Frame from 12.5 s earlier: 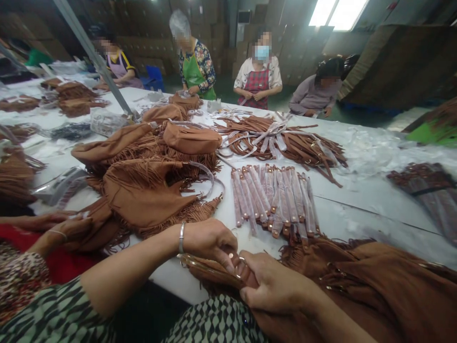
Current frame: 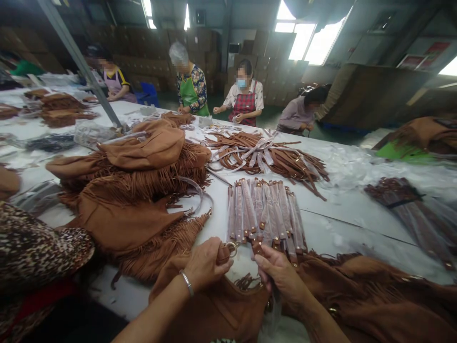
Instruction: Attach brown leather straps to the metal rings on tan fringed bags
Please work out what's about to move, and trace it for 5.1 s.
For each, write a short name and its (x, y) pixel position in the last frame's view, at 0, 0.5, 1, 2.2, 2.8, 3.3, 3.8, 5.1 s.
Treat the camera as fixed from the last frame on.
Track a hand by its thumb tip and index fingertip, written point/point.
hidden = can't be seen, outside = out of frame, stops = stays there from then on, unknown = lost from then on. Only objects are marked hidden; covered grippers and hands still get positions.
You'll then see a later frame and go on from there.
tan fringed bag: (214, 307) (220, 310) (211, 306) (198, 259) (213, 301) (215, 301) (212, 301) (212, 300)
brown leather strap: (271, 291) (273, 298) (262, 298) (259, 253) (266, 288) (278, 296) (272, 298) (270, 290)
left hand: (227, 259)/(219, 254) (232, 274)/(232, 266) (240, 267)/(233, 260) (244, 271)/(244, 257) (240, 271)/(244, 253) (243, 274)/(246, 257) (239, 274)/(242, 260) (239, 276)/(238, 261)
right hand: (256, 254)/(253, 253) (253, 258)/(250, 254) (249, 260)/(253, 253) (247, 262)/(249, 245) (243, 258)/(246, 249) (245, 263)/(249, 264) (238, 269)/(248, 268) (241, 253)/(245, 259)

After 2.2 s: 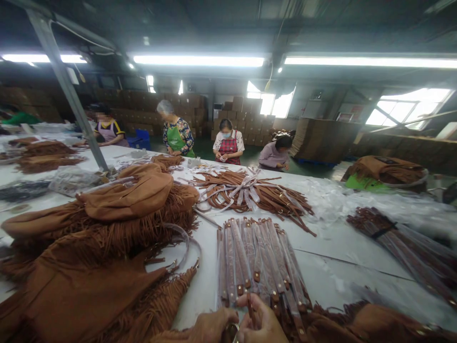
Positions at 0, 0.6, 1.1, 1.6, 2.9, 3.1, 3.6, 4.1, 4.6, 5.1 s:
tan fringed bag: (179, 337) outside outside outside outside outside outside outside outside outside
brown leather strap: (252, 316) outside outside outside outside outside outside outside outside outside
left hand: outside/(236, 324) outside/(235, 319) outside/(237, 324) outside/(234, 329) outside/(229, 332) outside/(229, 331) outside/(230, 336) outside outside outside
right hand: (238, 332)/(240, 305) (233, 327)/(238, 312) (236, 334)/(243, 335) outside/(241, 342) (232, 320)/(238, 328) (233, 319)/(238, 334) (233, 317)/(243, 334) (233, 321)/(243, 337) (233, 325)/(241, 340) outside

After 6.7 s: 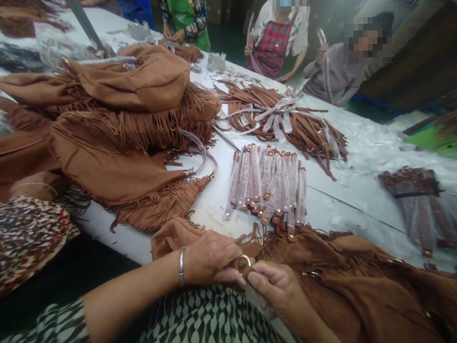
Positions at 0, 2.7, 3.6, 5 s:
tan fringed bag: (182, 243) (199, 253) (199, 250) (176, 309)
brown leather strap: (261, 300) (243, 223) (267, 222) (251, 297)
left hand: (246, 288)/(233, 265) (248, 226)/(254, 240) (245, 261)/(251, 241) (201, 305)/(234, 281)
right hand: (250, 274)/(250, 292) (232, 269)/(233, 262) (279, 225)/(280, 231) (244, 269)/(240, 274)

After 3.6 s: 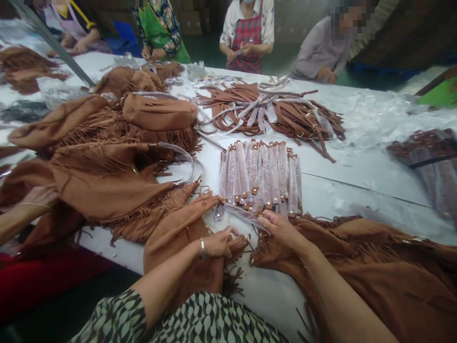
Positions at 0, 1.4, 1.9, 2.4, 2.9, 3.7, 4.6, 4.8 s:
tan fringed bag: (182, 252) (131, 309) (129, 282) (134, 281) (134, 282) (136, 285) (120, 294) (122, 295)
brown leather strap: (246, 216) (204, 292) (208, 285) (217, 283) (229, 290) (224, 280) (207, 283) (201, 286)
left hand: (230, 259)/(238, 238) (155, 303)/(189, 278) (194, 285)/(195, 276) (203, 276)/(198, 276) (210, 281)/(201, 278) (213, 300)/(204, 294) (187, 310)/(188, 270) (203, 299)/(195, 290)
right hand: (258, 217)/(262, 223) (194, 264)/(199, 270) (189, 263)/(202, 270) (204, 248)/(207, 266) (214, 285)/(225, 302) (215, 319)/(233, 329) (186, 272)/(202, 282) (179, 281)/(195, 291)

